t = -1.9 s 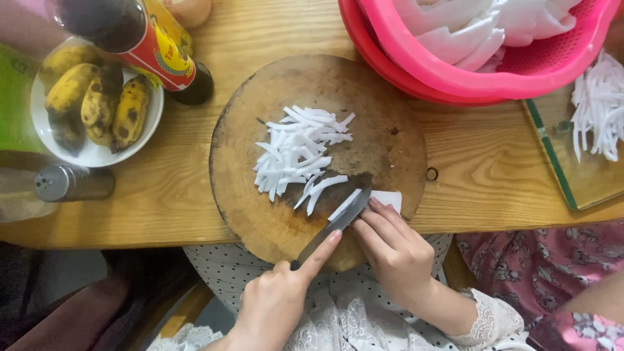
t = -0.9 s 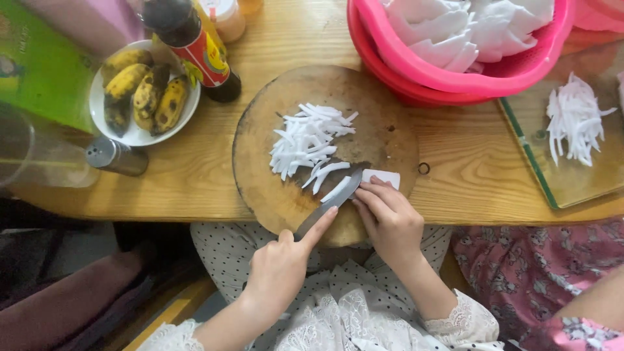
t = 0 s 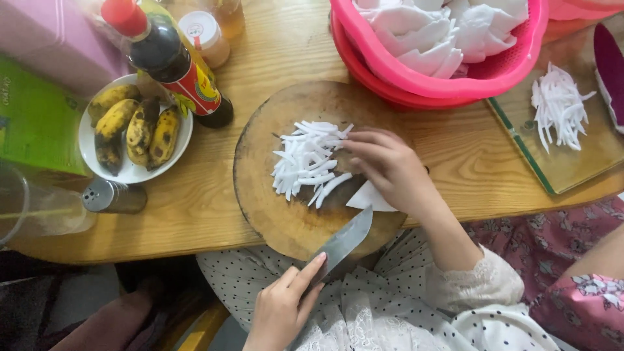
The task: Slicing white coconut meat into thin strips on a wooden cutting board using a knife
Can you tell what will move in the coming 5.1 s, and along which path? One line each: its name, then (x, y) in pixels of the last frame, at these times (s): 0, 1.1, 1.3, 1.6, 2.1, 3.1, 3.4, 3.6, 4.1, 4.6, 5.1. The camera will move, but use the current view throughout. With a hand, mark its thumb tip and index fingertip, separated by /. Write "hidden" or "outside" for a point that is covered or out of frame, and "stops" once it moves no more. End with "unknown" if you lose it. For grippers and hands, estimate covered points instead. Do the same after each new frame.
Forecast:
steel kitchen knife with black handle: (340, 244) (349, 214) (350, 216) (349, 217) (360, 200) (364, 189) (372, 180) (366, 191) (333, 218) (334, 241) (338, 235)
flat white piece of coconut meat: (369, 199) (395, 181) (394, 180) (394, 178) (398, 174) (397, 178) (395, 182) (397, 184) (384, 188) (380, 190) (377, 191)
left hand: (318, 286)/(320, 255) (311, 261)/(345, 225) (300, 266)/(348, 228) (303, 275)/(348, 230) (315, 251)/(358, 212) (313, 238)/(355, 197) (331, 224)/(362, 187) (327, 235)/(360, 199) (316, 259)/(327, 232) (312, 281)/(323, 254) (303, 277)/(315, 244)
right hand: (353, 160)/(342, 144) (383, 197)/(378, 207) (383, 196)/(373, 202) (382, 197)/(374, 202) (385, 197)/(375, 201) (378, 197)/(371, 195) (370, 200)/(368, 197) (371, 202)/(371, 199) (383, 202)/(379, 192) (331, 194)/(331, 190) (373, 199)/(379, 164)

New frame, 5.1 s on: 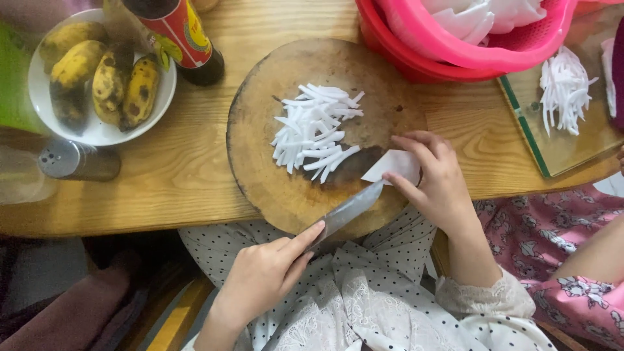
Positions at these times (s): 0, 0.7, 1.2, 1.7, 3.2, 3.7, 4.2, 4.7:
steel kitchen knife with black handle: (344, 213) (315, 170) (328, 181) (343, 197) (354, 189) (355, 183) (366, 169) (340, 194)
flat white piece of coconut meat: (392, 168) (373, 184) (369, 175) (380, 165) (386, 160) (388, 161) (394, 159) (388, 171)
left hand: (306, 256)/(320, 222) (286, 221)/(295, 187) (307, 230)/(311, 194) (315, 255)/(338, 215) (311, 253)/(352, 202) (320, 249)/(348, 199) (338, 221)/(360, 178) (315, 239)/(338, 211)
right hand: (385, 176)/(394, 139) (372, 204)/(370, 162) (368, 193)/(368, 180) (366, 193)/(367, 186) (372, 189)/(367, 186) (370, 188)/(367, 185) (367, 184)/(371, 179) (382, 191)/(383, 181)

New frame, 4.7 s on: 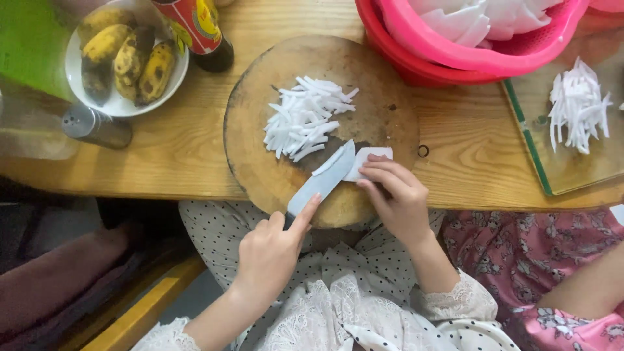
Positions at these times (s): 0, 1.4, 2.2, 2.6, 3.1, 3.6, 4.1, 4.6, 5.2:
steel kitchen knife with black handle: (322, 181) (322, 175) (341, 187) (344, 188) (349, 175) (359, 157) (339, 179) (325, 196) (278, 185)
flat white piece of coconut meat: (367, 162) (359, 158) (373, 150) (372, 149) (378, 149) (384, 149) (384, 155) (377, 158) (367, 162)
left hand: (294, 222)/(316, 196) (294, 225)/(303, 191) (300, 245)/(337, 202) (304, 247)/(341, 203) (303, 231)/(346, 182) (314, 207)/(351, 164) (299, 224)/(346, 184) (274, 230)/(314, 203) (263, 237)/(257, 198)
right hand: (359, 181)/(361, 171) (360, 179)/(355, 167) (366, 173)/(356, 171) (364, 171)/(355, 170) (363, 170)/(356, 171) (362, 170)/(361, 168) (365, 181)/(364, 171) (347, 167)/(349, 162) (369, 156)/(371, 118)

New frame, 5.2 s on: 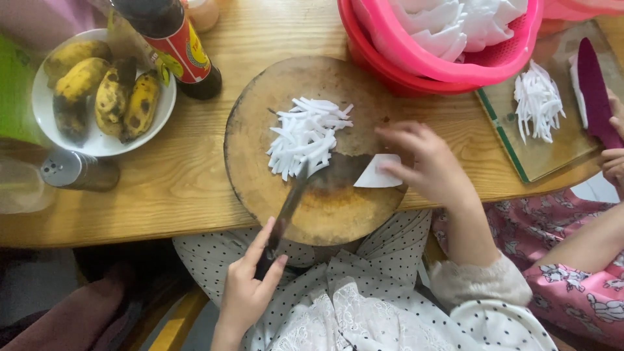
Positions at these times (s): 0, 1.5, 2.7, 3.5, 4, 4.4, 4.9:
steel kitchen knife with black handle: (290, 205) (342, 203) (349, 176) (349, 171) (336, 186) (331, 203) (296, 189)
flat white piece of coconut meat: (378, 173) (359, 159) (368, 158) (371, 159) (371, 164) (367, 178) (367, 178)
left hand: (283, 260)/(270, 221) (320, 270)/(345, 217) (325, 237)/(348, 185) (329, 229)/(346, 182) (311, 233)/(340, 198) (285, 250)/(326, 212) (287, 250)/(280, 214)
right hand: (379, 167)/(376, 131) (359, 187)/(350, 184) (356, 187)/(355, 183) (353, 187)/(356, 183) (360, 189)/(360, 184) (351, 168)/(354, 164) (343, 133)/(335, 120)

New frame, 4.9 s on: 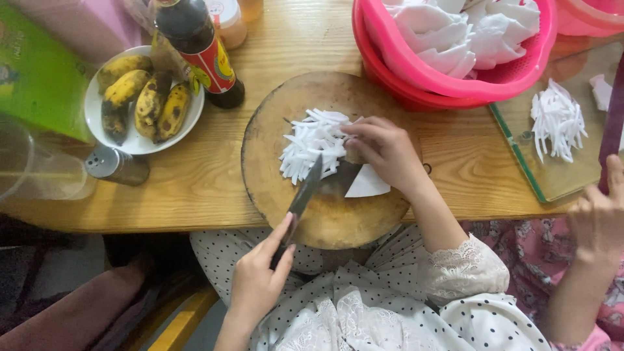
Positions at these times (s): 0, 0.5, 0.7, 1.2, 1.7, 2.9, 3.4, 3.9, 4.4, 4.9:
steel kitchen knife with black handle: (304, 193) (315, 195) (331, 201) (336, 196) (338, 196) (348, 202) (353, 191) (350, 190) (353, 182) (343, 190)
flat white piece of coconut meat: (368, 183) (367, 183) (364, 179) (364, 178) (364, 177) (373, 168) (377, 166) (377, 166) (376, 167) (373, 181)
left hand: (292, 250)/(288, 215) (303, 243)/(303, 206) (319, 244)/(316, 204) (327, 239)/(327, 207) (325, 239)/(327, 208) (310, 263)/(345, 217) (313, 247)/(353, 202) (310, 247)/(349, 198) (310, 239)/(350, 188) (296, 240)/(336, 204)
right hand: (349, 143)/(342, 130) (369, 198)/(369, 174) (366, 196)/(364, 184) (360, 193)/(361, 186) (359, 199)/(365, 195) (366, 190)/(361, 189) (366, 190)/(362, 188) (364, 189)/(361, 187) (364, 189)/(362, 188) (375, 184)/(375, 172)

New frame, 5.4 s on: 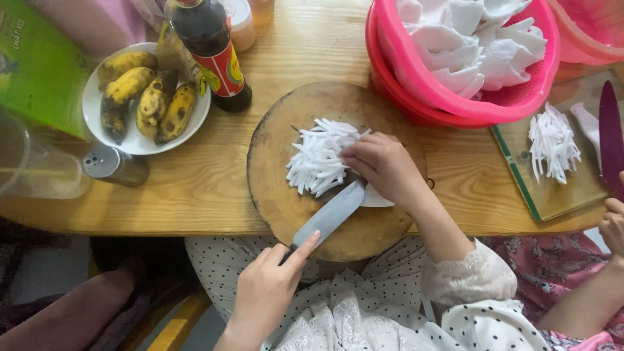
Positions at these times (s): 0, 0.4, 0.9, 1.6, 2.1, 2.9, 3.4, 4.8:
steel kitchen knife with black handle: (330, 215) (314, 204) (336, 197) (353, 213) (355, 216) (366, 197) (365, 195) (324, 219)
flat white piece of coconut meat: (375, 198) (370, 192) (375, 190) (382, 180) (382, 179) (389, 178) (388, 179) (372, 197)
left hand: (293, 263)/(314, 233) (298, 257)/(302, 218) (317, 251)/(320, 215) (303, 269)/(350, 229) (310, 278)/(352, 235) (324, 252)/(365, 209) (321, 249)/(361, 202) (289, 261)/(301, 235)
right hand: (344, 162)/(342, 157) (377, 185)/(375, 173) (375, 211)/(380, 163) (383, 201)/(373, 198) (384, 199)/(371, 196) (381, 199)/(375, 198) (376, 201)/(373, 196) (347, 157)/(347, 158)

